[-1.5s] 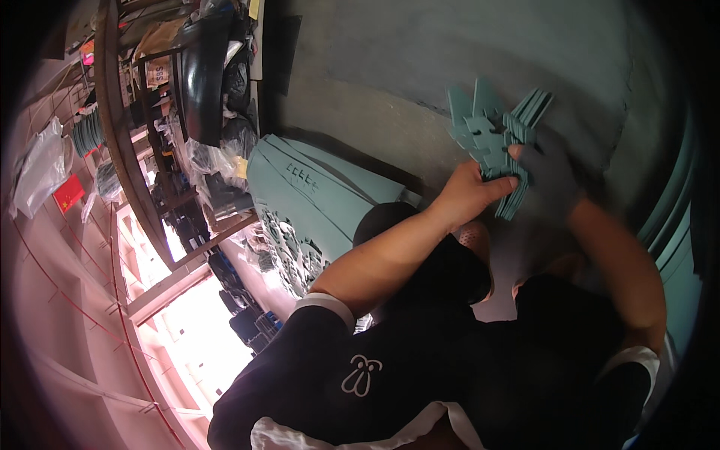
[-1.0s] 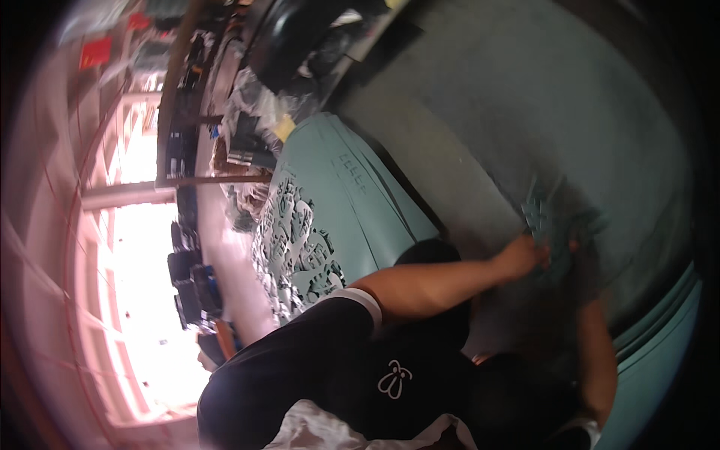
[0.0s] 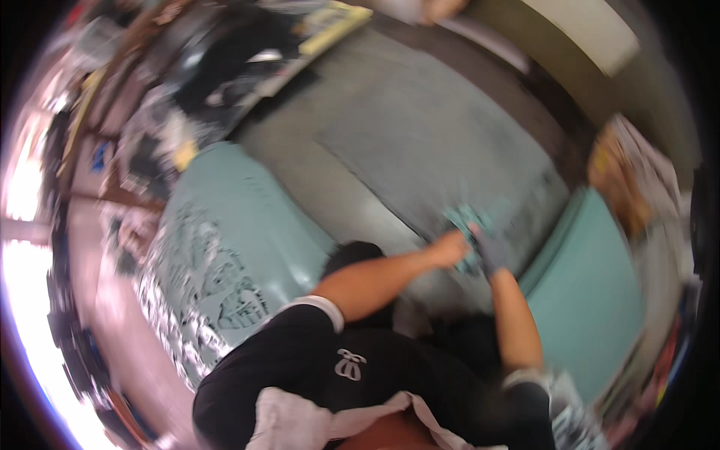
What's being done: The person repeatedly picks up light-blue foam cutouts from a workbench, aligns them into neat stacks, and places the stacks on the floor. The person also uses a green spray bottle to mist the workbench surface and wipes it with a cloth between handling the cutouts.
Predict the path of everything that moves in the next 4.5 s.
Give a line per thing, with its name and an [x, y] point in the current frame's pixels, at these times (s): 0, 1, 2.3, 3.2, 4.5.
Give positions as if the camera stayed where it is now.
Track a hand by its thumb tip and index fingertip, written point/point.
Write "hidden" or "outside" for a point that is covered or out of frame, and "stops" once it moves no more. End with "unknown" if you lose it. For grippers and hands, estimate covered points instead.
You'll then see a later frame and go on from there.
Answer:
stack of light-blue foam cutouts: [470, 231] [480, 220] [510, 222] [464, 227] [463, 216]
left hand: [469, 248]/[473, 234] [467, 223]/[475, 222] [437, 196]/[438, 192] [472, 251]/[453, 254] [478, 230]/[475, 221]
right hand: [474, 228]/[472, 226] [488, 221]/[486, 216] [516, 220]/[519, 212] [467, 228]/[466, 226] [448, 241]/[455, 228]

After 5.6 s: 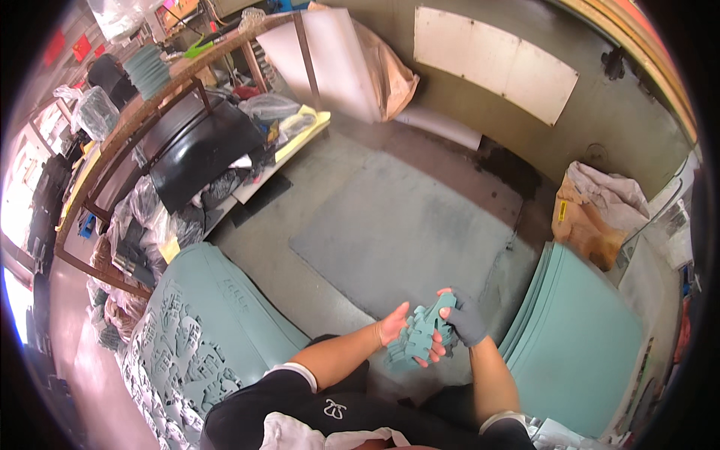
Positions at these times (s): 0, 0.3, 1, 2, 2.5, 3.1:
stack of light-blue foam cutouts: [423, 332] [427, 323] [421, 337] [222, 282] [195, 317] [197, 318]
left hand: [404, 303]/[442, 340] [427, 319]/[441, 334] [419, 340]/[438, 339] [252, 302]/[236, 288] [211, 317]/[203, 331] [213, 316]/[206, 326]
right hand: [441, 310]/[439, 295] [444, 302]/[448, 284] [422, 317]/[422, 302] [414, 330]/[411, 332] [288, 339]/[290, 341] [286, 348]/[282, 341]

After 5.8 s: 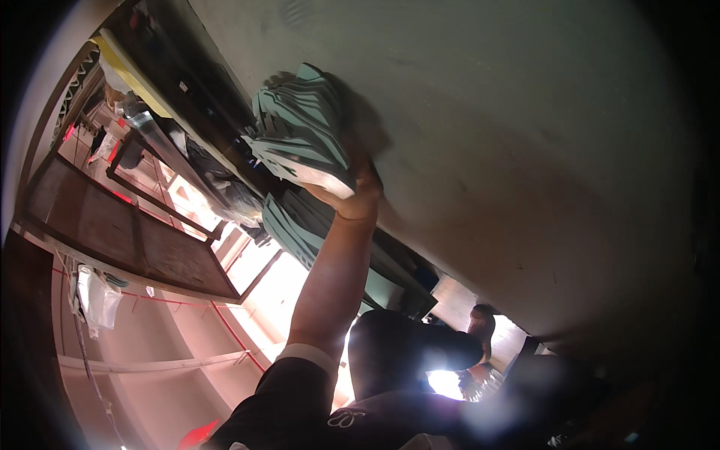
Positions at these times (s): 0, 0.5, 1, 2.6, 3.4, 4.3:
stack of light-blue foam cutouts: [299, 129] [315, 129] [358, 99] [295, 94] [345, 334] [385, 342]
left hand: [347, 139]/[291, 110] [368, 132]/[299, 106] [395, 117]/[364, 94] [366, 74]/[300, 58] [334, 338]/[333, 325] [409, 352]/[378, 344]

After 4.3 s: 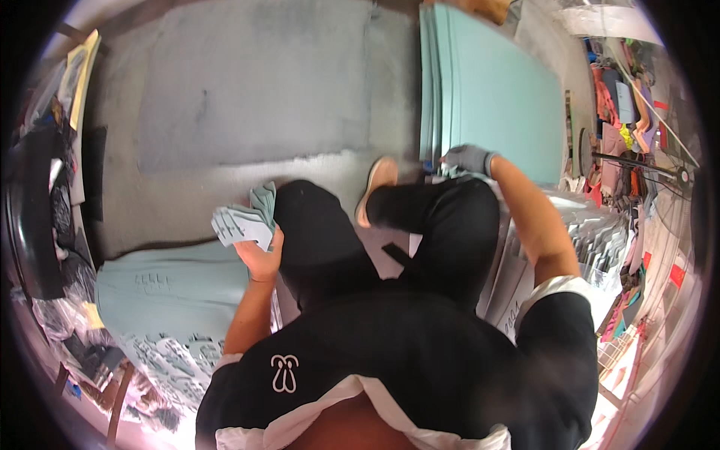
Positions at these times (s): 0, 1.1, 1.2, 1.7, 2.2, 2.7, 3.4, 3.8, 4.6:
stack of light-blue foam cutouts: [248, 219] [219, 322] [221, 321] [218, 329] [223, 326] [206, 288] [125, 248] [192, 159] [259, 151]
left hand: [273, 226]/[242, 211] [188, 327]/[199, 315] [189, 324]/[201, 312] [198, 325]/[208, 315] [203, 333]/[212, 322] [181, 306]/[189, 293] [96, 250]/[111, 249] [162, 136]/[172, 147] [253, 146]/[250, 159]
right hand: [443, 161]/[442, 163] [445, 160]/[438, 149] [441, 166]/[440, 155] [464, 177]/[472, 183] [471, 158]/[468, 171] [450, 95]/[449, 106] [394, 14]/[392, 14] [455, 0]/[453, 0] [421, 26]/[413, 22]

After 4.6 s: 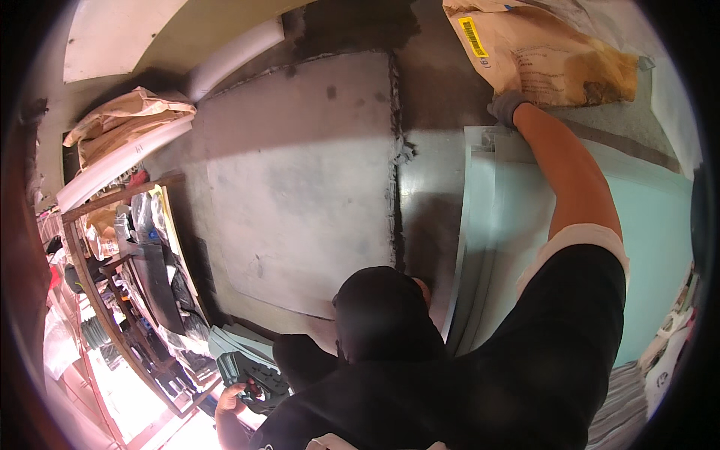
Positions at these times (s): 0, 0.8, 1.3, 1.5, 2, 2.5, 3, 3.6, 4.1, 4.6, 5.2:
stack of light-blue foam cutouts: [253, 380] [260, 372] [265, 374] [267, 379] [267, 377] [268, 371] [265, 373] [258, 362] [266, 349] [223, 403] [242, 435]
single curved light-blue foam cutout: hidden hidden [477, 118] [481, 116] [491, 104] [490, 98] [484, 74] [311, 335] [303, 292] [208, 374] [82, 423]
left hand: [244, 387]/[249, 382] [248, 380]/[255, 376] [252, 384]/[261, 378] [257, 386]/[264, 381] [252, 384]/[261, 378] [255, 378]/[262, 374] [251, 380]/[263, 375] [247, 368]/[256, 361] [260, 345]/[265, 343] [219, 404]/[226, 397] [234, 431]/[235, 433]
right hand: [503, 121]/[494, 111] [489, 125]/[489, 125] [481, 122]/[482, 115] [499, 115]/[487, 109] [490, 103]/[481, 98] [494, 99]/[503, 95] [480, 79]/[485, 79] [314, 343]/[300, 330] [295, 296]/[308, 275] [209, 388]/[219, 372] unknown

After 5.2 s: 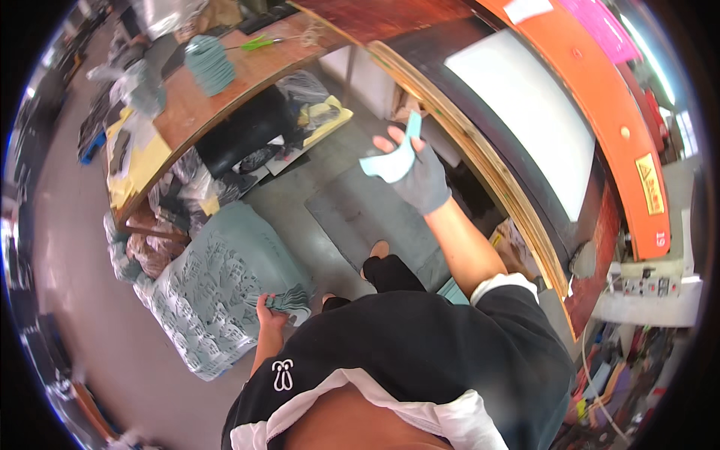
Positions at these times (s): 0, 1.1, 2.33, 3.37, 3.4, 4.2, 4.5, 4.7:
stack of light-blue foam cutouts: [287, 301] [256, 132] [249, 70] [454, 56] [457, 64] [431, 129] [456, 131] [454, 117]
single curved light-blue foam cutout: [398, 160] [428, 41] [408, 29] stops
green air blow gun: [257, 44] [257, 44] [283, 35] [340, 79] [339, 83] [321, 90] [314, 114] [315, 93]
left hand: [268, 295]/[272, 297] [239, 124]/[253, 120] [242, 73]/[251, 75] [462, 43]/[468, 56] [469, 54]/[476, 67] [452, 131]/[447, 142] [473, 136]/[467, 140] [474, 120]/[469, 128]
right hand: [420, 142]/[394, 134] [433, 27]/[422, 30] [287, 48]/[293, 45] [313, 73]/[351, 76] [316, 74]/[355, 79] [311, 93]/[315, 114] [303, 113]/[303, 132] [300, 98]/[301, 121]

